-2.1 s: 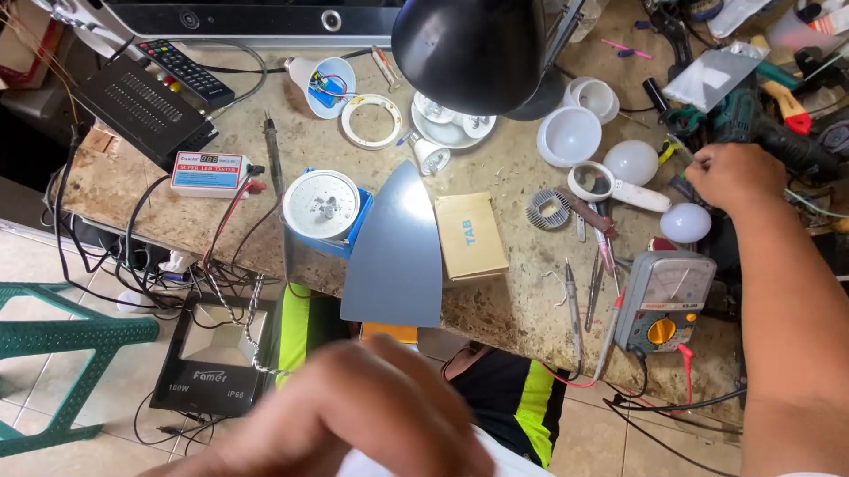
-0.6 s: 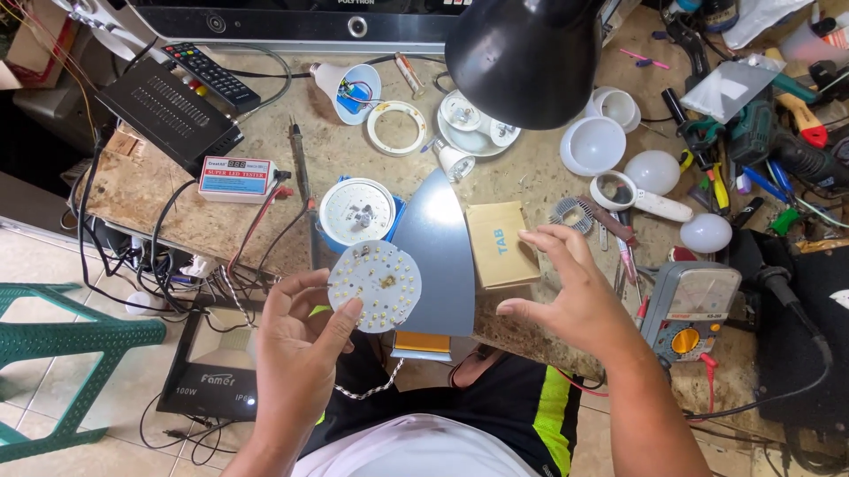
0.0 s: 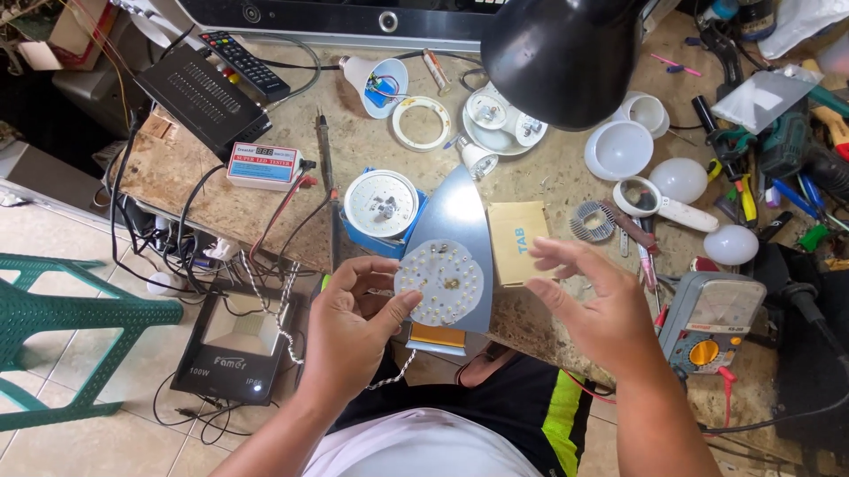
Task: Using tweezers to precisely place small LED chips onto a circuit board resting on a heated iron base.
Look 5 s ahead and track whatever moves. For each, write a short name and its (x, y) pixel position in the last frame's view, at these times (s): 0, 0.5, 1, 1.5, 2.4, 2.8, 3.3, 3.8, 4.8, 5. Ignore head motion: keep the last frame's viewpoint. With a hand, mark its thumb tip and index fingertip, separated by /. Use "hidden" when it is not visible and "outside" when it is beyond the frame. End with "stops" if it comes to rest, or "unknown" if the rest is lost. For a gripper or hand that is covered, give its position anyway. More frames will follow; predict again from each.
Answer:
round white LED circuit board: (439, 281) (502, 225) (467, 244) (453, 230) stops
silver curved-tip tweezers: (634, 305) (634, 305) (634, 305) (634, 305) (634, 305) (634, 305) hidden hidden (629, 225) (645, 227)
black straight tweezers: (627, 295) (627, 295) (627, 295) (627, 295) (627, 295) (627, 295) hidden hidden (642, 238) (668, 233)
left hand: (416, 297)/(397, 272) (376, 267)/(364, 247) (318, 324)/(321, 319) (319, 366)/(311, 357) (331, 396)/(328, 403) unknown
right hand: (529, 289)/(533, 245) (534, 235)/(533, 207) (495, 236)/(491, 217) (497, 208)/(497, 192) (539, 318)/(561, 301) (565, 318)/(569, 295) (631, 306)/(632, 295) (630, 282)/(641, 263) (634, 243)/(642, 242) (662, 237)/(671, 230)

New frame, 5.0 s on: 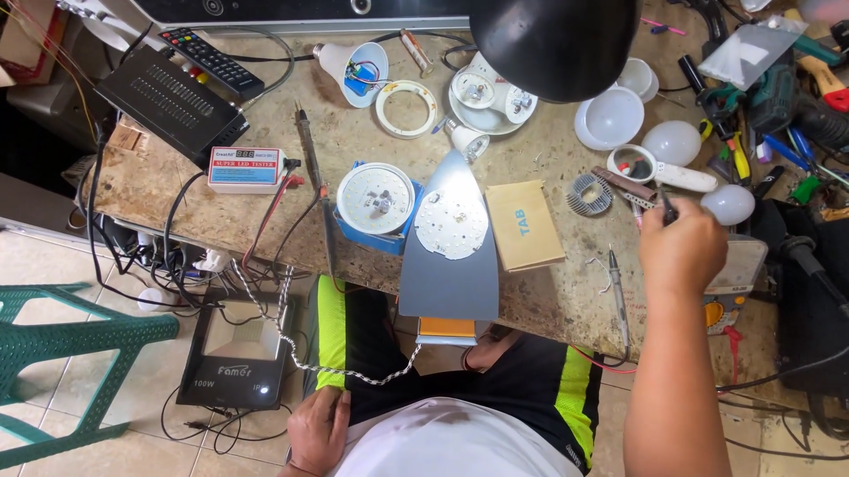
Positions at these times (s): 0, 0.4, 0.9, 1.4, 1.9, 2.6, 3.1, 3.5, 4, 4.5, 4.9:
silver curved-tip tweezers: (642, 201) (681, 217) (676, 283) (534, 340) (376, 263) (385, 246) (394, 238) (514, 355) (578, 319) (562, 331) (549, 326)
black straight tweezers: (665, 205) (729, 229) (784, 306) (629, 359) (572, 278) (573, 312) (594, 276) (563, 355) (602, 324) (577, 322) (571, 319)
left hand: (344, 396)/(339, 406) (334, 409)/(337, 408) (490, 402)/(494, 385) (532, 358)/(545, 330) (400, 275)/(378, 269) (406, 260)/(378, 265) (418, 253)/(406, 237) (499, 387)/(522, 367) (539, 407)/(547, 403) (557, 403)/(575, 373) (554, 385)/(565, 381)
right hand: (660, 210)/(668, 202) (700, 224)/(703, 219) (712, 299)/(724, 286) (567, 363)/(569, 355) (561, 298)/(550, 250) (542, 309)/(540, 266) (577, 304)/(587, 263) (576, 352)/(546, 347) (623, 315)/(606, 291) (591, 324)/(572, 303) (607, 310)/(559, 290)

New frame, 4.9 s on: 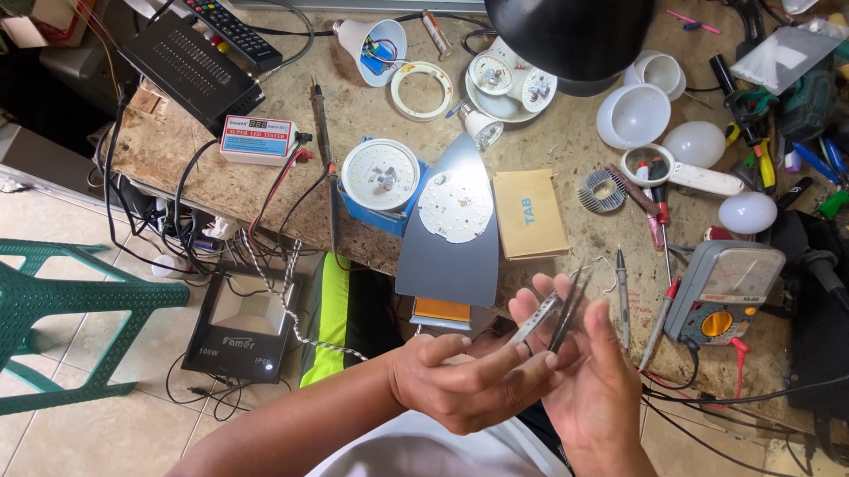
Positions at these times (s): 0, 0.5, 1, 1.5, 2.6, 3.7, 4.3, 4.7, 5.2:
silver curved-tip tweezers: (541, 315) (590, 318) (565, 292) (557, 297) (559, 261) (494, 253) (503, 245) (516, 223) (613, 255)
black straight tweezers: (566, 313) (335, 313) (325, 292) (382, 209) (320, 242) (315, 249) (315, 252) (328, 233) (408, 194)
left hand: (537, 372)/(549, 369) (274, 343)/(252, 331) (305, 303)/(292, 294) (367, 213)/(350, 197) (296, 249)/(266, 234) (291, 256)/(264, 243) (293, 257)/(263, 243) (313, 243)/(286, 226) (409, 195)/(407, 182)
right hand: (603, 305)/(557, 283) (603, 308)/(618, 297) (565, 294)/(570, 276) (550, 300)/(554, 275) (552, 277)/(554, 245) (493, 262)/(487, 236) (503, 251)/(500, 234) (510, 224)/(506, 213) (608, 258)/(605, 241)

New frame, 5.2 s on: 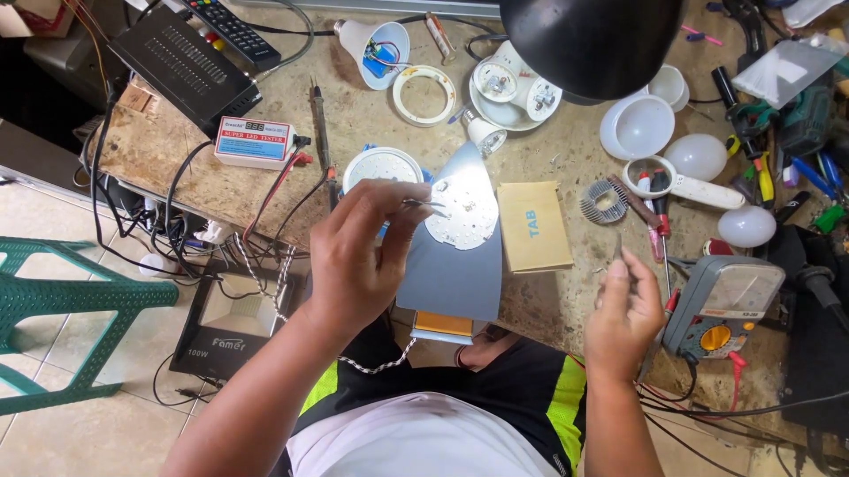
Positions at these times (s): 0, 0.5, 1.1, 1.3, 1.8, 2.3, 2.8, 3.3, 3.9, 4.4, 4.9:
silver curved-tip tweezers: (620, 266) (599, 275) (595, 273) (593, 273) (591, 272) (591, 272) (593, 271) (595, 269) (609, 270) (527, 242) (527, 207)
black straight tweezers: (422, 205) (454, 194) (456, 196) (456, 195) (458, 194) (458, 192) (460, 186) (461, 180) stops
left hand: (422, 206)/(422, 194) (452, 190)/(461, 179) (454, 192)/(464, 178) (456, 190)/(466, 177) (459, 190)/(466, 176) (457, 191)/(465, 175) (461, 185)/(469, 168) stops
right hand: (616, 269)/(612, 252) (598, 286)/(597, 269) (598, 281)/(599, 265) (596, 282)/(598, 264) (595, 281)/(598, 263) (594, 281)/(596, 264) (593, 281)/(596, 265) (594, 287)/(595, 272) (606, 283)/(605, 266) (526, 246)/(519, 232) (540, 206)/(532, 200)

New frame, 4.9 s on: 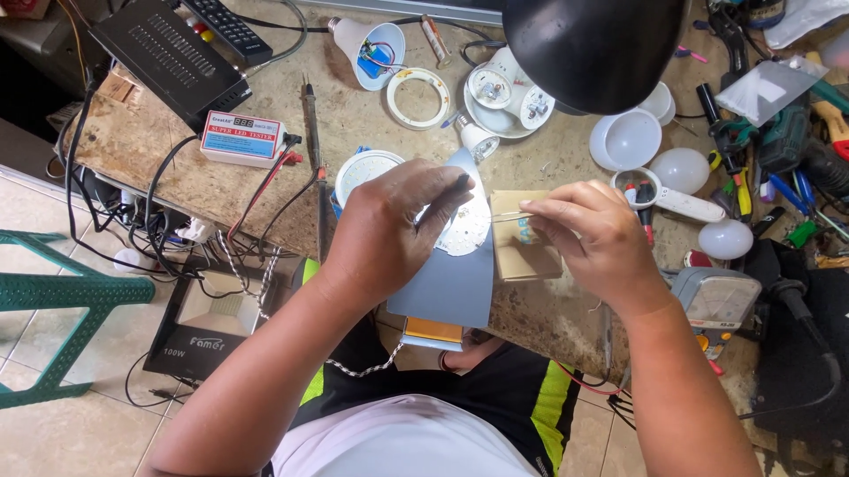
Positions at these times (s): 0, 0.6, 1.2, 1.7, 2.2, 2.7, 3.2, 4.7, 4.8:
silver curved-tip tweezers: (520, 215) (499, 211) (527, 191) (577, 194) (544, 225) (501, 229) (492, 234) stops
right hand: (533, 215)/(525, 208) (511, 207)/(506, 206) (540, 186)/(533, 188) (578, 199)/(572, 191) (554, 225)/(550, 219) (522, 237)/(513, 228) (503, 248)/(503, 228) (498, 242)/(492, 228) (497, 243)/(493, 227)

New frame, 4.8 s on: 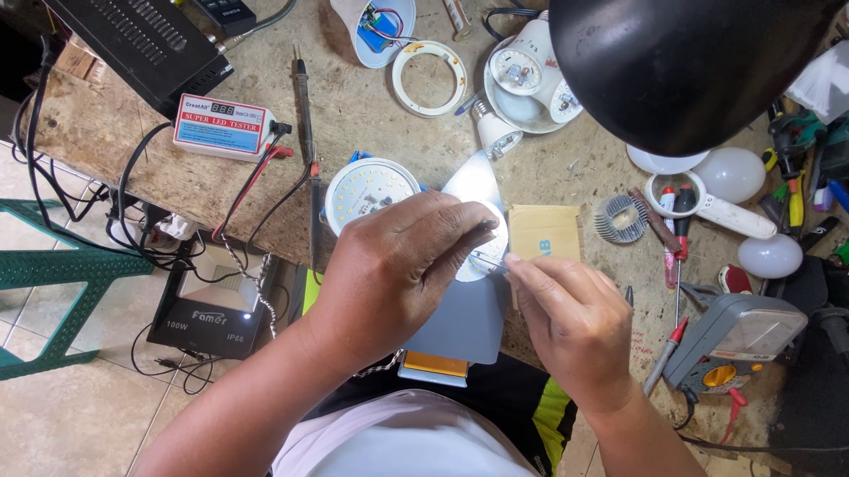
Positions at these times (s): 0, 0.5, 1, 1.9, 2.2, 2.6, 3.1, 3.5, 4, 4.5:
silver curved-tip tweezers: (501, 265) (502, 264) (502, 265) (502, 264) (533, 255) (654, 260) (607, 251) (552, 250) (600, 223) (583, 227)
right hand: (513, 277)/(510, 259) (514, 277)/(511, 259) (514, 278)/(513, 259) (513, 277)/(511, 259) (540, 275)/(547, 249) (647, 259)/(658, 239) (611, 274)/(622, 252) (567, 268)/(569, 246) (608, 233)/(611, 220) (599, 241)/(603, 221)

